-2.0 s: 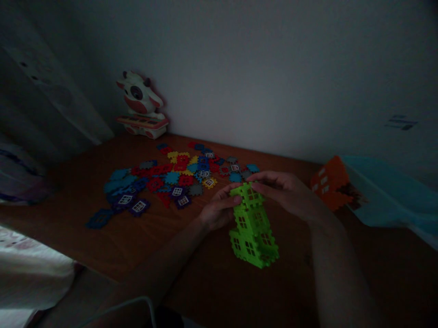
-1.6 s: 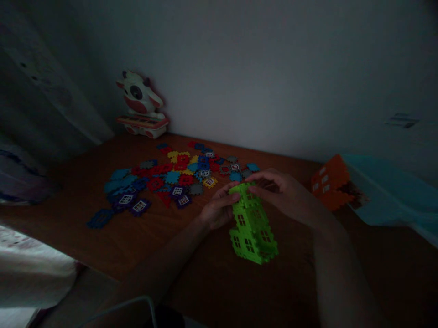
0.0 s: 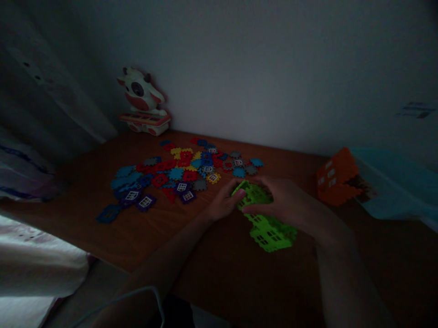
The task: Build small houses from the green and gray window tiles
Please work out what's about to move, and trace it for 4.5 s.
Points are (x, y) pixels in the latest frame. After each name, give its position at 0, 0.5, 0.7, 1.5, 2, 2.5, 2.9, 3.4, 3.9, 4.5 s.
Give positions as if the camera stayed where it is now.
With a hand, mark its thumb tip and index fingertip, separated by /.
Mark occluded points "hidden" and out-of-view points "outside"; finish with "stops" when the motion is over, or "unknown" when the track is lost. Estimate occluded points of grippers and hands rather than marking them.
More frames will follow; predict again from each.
green window-tile house: (264, 217) (265, 214) (268, 214) (254, 197) (254, 195) (251, 194) (249, 194) (249, 193) (253, 193) (250, 188)
left hand: (244, 190)/(249, 188) (244, 194)/(247, 186) (244, 196)/(248, 184) (237, 185)/(239, 179) (242, 191)/(239, 176) (234, 183)/(241, 176) (236, 182)/(240, 176) (244, 185)/(241, 181) (243, 185)/(239, 183) (240, 183)/(236, 180)
right hand: (243, 206)/(246, 184) (250, 201)/(251, 184) (248, 199)/(247, 179) (244, 203)/(240, 178) (246, 204)/(241, 179) (243, 202)/(238, 184) (244, 207)/(239, 185) (247, 201)/(248, 198) (256, 194)/(258, 177) (263, 185)/(259, 190)

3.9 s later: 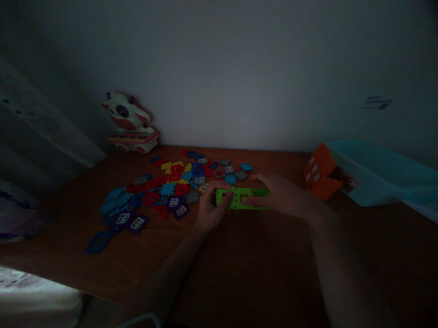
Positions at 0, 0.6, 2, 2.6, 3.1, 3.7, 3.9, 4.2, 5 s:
green window-tile house: (242, 199) (239, 194) (253, 192) stops
left hand: (231, 192)/(228, 190) (228, 191)/(225, 188) (237, 204)/(239, 191) (240, 209)/(247, 197) (240, 209)/(240, 189) (233, 211)/(228, 205) (233, 209)/(228, 205) (236, 204)/(230, 200) (235, 203)/(229, 195)
right hand: (244, 200)/(246, 182) (250, 190)/(249, 195) (248, 199)/(250, 206) (254, 197)/(254, 199) (254, 197)/(255, 197) (253, 197)/(255, 199) (252, 197)/(255, 199) (252, 197)/(254, 200) (249, 200)/(252, 204)

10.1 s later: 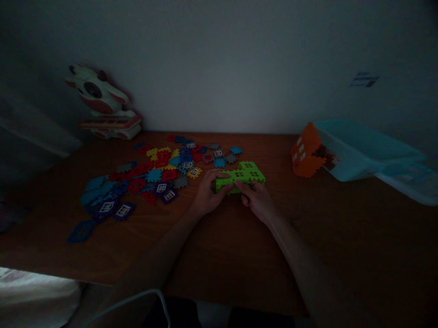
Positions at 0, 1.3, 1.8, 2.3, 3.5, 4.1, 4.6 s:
green window-tile house: (241, 176) (241, 175) (240, 174) (240, 175) (236, 179) (241, 193) (240, 197)
left hand: (231, 186)/(228, 177) (235, 191)/(225, 167) (235, 190)/(226, 166) (225, 177)/(224, 168) (216, 165)/(219, 169) (226, 180)/(226, 175) (233, 205)/(234, 180)
right hand: (235, 181)/(242, 190) (237, 183)/(245, 184) (238, 180)/(245, 182) (237, 181)/(245, 184) (249, 176)/(254, 172) (246, 181)/(247, 184) (243, 184)/(244, 187)

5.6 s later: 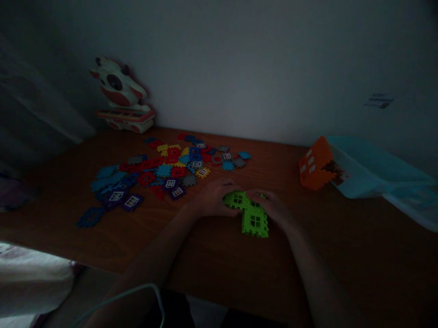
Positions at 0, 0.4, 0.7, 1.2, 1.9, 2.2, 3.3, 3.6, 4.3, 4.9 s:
green window-tile house: (248, 210) (249, 208) (247, 207) (245, 210) (244, 212) (245, 210) (245, 207) (245, 207) (247, 200) (253, 193)
left hand: (240, 211)/(244, 192) (240, 210)/(246, 191) (237, 182)/(236, 181) (236, 193)/(231, 201) (237, 195)/(233, 200) (234, 189)/(233, 197) (233, 184)/(233, 192) (234, 184)/(234, 192) (227, 172)/(230, 182) (226, 171)/(231, 173)
right hand: (245, 193)/(244, 199) (246, 193)/(250, 196) (245, 193)/(250, 196) (243, 195)/(243, 196) (241, 197)/(240, 198) (243, 194)/(242, 197) (246, 189)/(243, 193) (246, 190)/(243, 193) (250, 185)/(246, 189) (259, 181)/(245, 185)

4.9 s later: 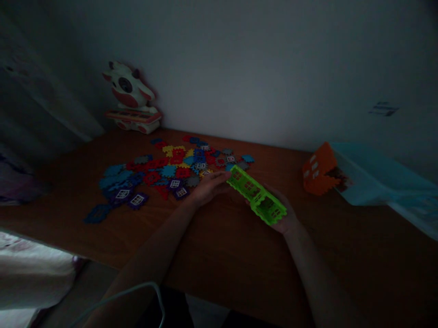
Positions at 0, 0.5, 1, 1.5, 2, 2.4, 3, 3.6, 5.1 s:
green window-tile house: (257, 196) (258, 198) (256, 199) (254, 200) (259, 182) (259, 175) (245, 189) (240, 190) (237, 193)
left hand: (231, 174)/(234, 176) (231, 174)/(235, 175) (232, 175)/(234, 173) (231, 172)/(234, 174) (244, 186)/(243, 189) (245, 186)/(249, 187) (230, 171)/(244, 178) (228, 168)/(244, 176) (219, 167)/(241, 176)
right hand: (262, 184)/(248, 188) (262, 185)/(251, 190) (260, 188)/(253, 190) (260, 187)/(252, 190) (272, 179)/(267, 179) (279, 182)/(267, 174) (246, 208)/(244, 187) (228, 221)/(230, 201) (232, 217)/(230, 195)

